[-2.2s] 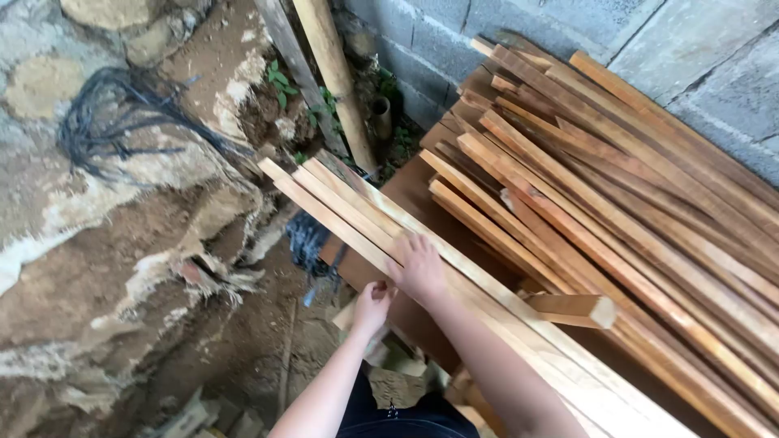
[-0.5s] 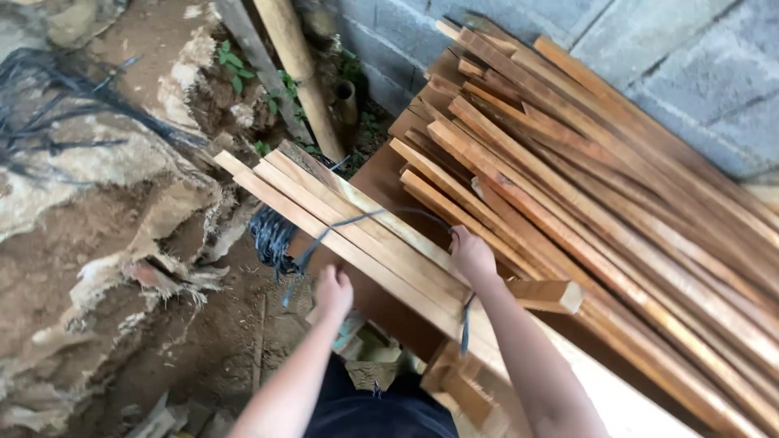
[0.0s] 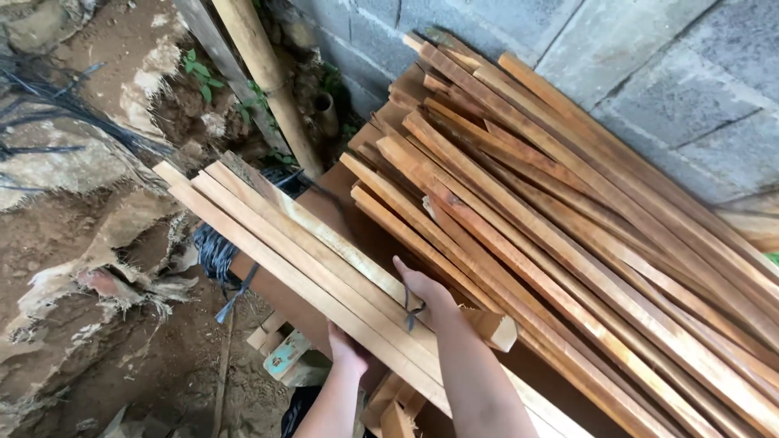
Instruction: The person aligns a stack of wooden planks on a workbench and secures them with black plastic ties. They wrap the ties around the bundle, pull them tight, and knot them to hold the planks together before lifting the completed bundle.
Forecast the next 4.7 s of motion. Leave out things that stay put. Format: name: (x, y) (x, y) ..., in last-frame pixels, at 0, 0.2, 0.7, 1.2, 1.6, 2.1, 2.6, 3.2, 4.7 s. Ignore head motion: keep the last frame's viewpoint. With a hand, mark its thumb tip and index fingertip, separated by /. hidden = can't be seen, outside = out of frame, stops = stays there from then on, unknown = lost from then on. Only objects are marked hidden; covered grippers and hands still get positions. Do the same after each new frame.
black plastic tie: (411, 314) (410, 308) (424, 320) (406, 317) (407, 288) (417, 282) (399, 309) (403, 310) (410, 305)
left hand: (331, 299)/(358, 296) (335, 302)/(361, 299) (350, 344)/(367, 349) (389, 332)/(397, 331) (412, 298)/(422, 295) (422, 299)/(412, 300) (434, 279)/(414, 283) (417, 270)/(411, 259) (414, 285)/(418, 291)
right hand: (396, 253)/(407, 279) (387, 264)/(405, 282) (409, 275)/(426, 277) (423, 292)/(408, 281) (413, 281)/(406, 278) (418, 286)/(415, 283) (415, 296)/(410, 295) (422, 282)/(419, 289) (428, 277)/(421, 288)

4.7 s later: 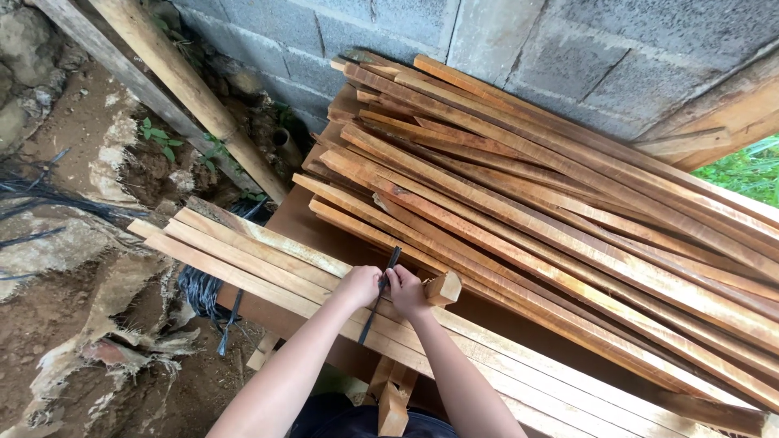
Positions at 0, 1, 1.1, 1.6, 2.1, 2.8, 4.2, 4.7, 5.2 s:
black plastic tie: (377, 298) (372, 307) (370, 304) (377, 303) (381, 289) (372, 311) (383, 290) (388, 282) (382, 295)
left hand: (375, 279)/(382, 284) (376, 292)/(376, 292) (371, 289)/(370, 288) (387, 278)/(378, 287) (374, 305)/(377, 319) (380, 281)/(382, 291) (377, 298)/(384, 311) (388, 284)/(389, 300) (381, 295)/(382, 313)
right hand: (389, 270)/(386, 281) (391, 289)/(386, 297) (384, 293)/(381, 291) (394, 272)/(385, 268) (385, 268)/(388, 276) (394, 260)/(385, 271) (386, 271)/(383, 278) (389, 263)/(384, 272) (389, 274)/(391, 279)

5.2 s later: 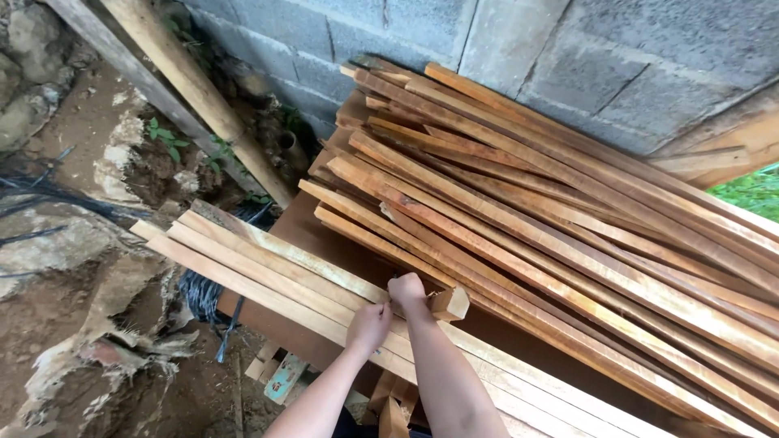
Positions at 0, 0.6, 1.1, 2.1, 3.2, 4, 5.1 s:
black plastic tie: (389, 307) (388, 317) (385, 313) (387, 310) (384, 318) (390, 316) (394, 278)
left hand: (390, 308)/(390, 326) (394, 302)/(397, 317) (371, 311)/(377, 324) (380, 285)/(382, 285) (388, 290)/(389, 290) (386, 281)/(386, 284) (393, 285)/(392, 284)
right hand: (397, 285)/(398, 289) (395, 281)/(395, 288) (399, 269)/(392, 273) (394, 277)/(389, 282) (400, 292)/(395, 288) (397, 303)/(392, 299) (397, 259)/(389, 268)

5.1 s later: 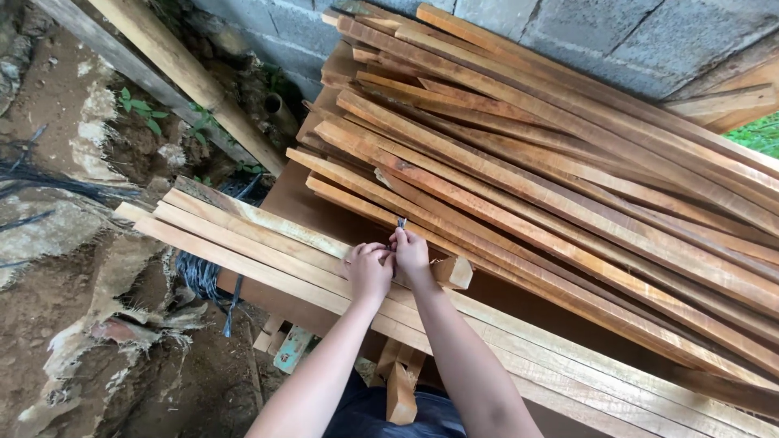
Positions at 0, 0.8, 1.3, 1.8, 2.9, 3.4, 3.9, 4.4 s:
black plastic tie: (397, 253) (394, 250) (401, 242) (403, 235) (382, 281) stops
black plastic tie: hidden hidden hidden hidden hidden hidden (236, 295) (262, 300)
left hand: (396, 258)/(394, 258) (400, 266)/(393, 258) (398, 257)/(397, 258) (396, 260)/(393, 263) (357, 290)/(358, 296) (366, 292)/(358, 315) (256, 305)/(249, 306) (258, 308)/(261, 305)
right hand: (399, 231)/(391, 240) (397, 224)/(389, 233) (400, 238)/(390, 248) (404, 235)/(396, 245) (361, 266)/(389, 273) (369, 272)/(380, 243) (296, 302)/(294, 297) (253, 293)/(278, 294)

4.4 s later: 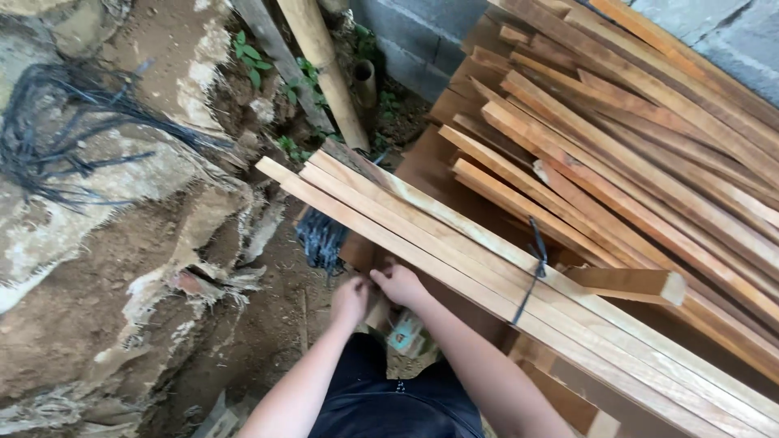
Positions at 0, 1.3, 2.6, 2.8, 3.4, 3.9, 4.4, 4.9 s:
black plastic tie: (369, 280) (566, 331) outside (760, 414) outside outside outside outside
left hand: (364, 288)/(364, 284) (537, 345)/(528, 302) (707, 363)/(705, 370) outside outside/(725, 397) (734, 433)/(722, 389) (732, 382)/(683, 362) (749, 397)/(707, 389)
right hand: (368, 271)/(383, 275) (625, 389)/(625, 385) outside outside/(757, 425) outside outside outside/(663, 424) outside/(673, 425)

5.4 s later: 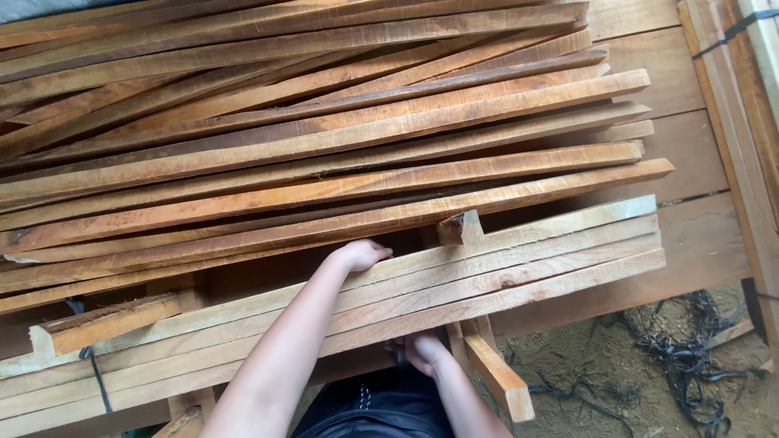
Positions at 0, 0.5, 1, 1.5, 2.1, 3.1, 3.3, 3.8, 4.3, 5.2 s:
black plastic tie: (399, 356) (369, 254) (387, 335) (380, 275) (386, 256) (383, 285) (376, 263) (371, 255) (375, 258) (386, 282)
left hand: (390, 251)/(387, 260) (357, 227)/(366, 225) (364, 260)/(372, 264) (364, 251)/(372, 257) (380, 267)/(385, 250) (382, 261)/(385, 269) (378, 258)/(382, 264) (379, 271)/(380, 266) (373, 250)/(376, 253) (377, 251)/(385, 261)
right hand: (402, 325)/(390, 323) (398, 347)/(399, 361) (389, 300)/(378, 310) (369, 278)/(368, 265) (372, 255)/(371, 269) (389, 268)/(393, 258) (379, 280)/(372, 274) (377, 275)/(371, 273) (377, 266)/(372, 277) (380, 262)/(379, 271)

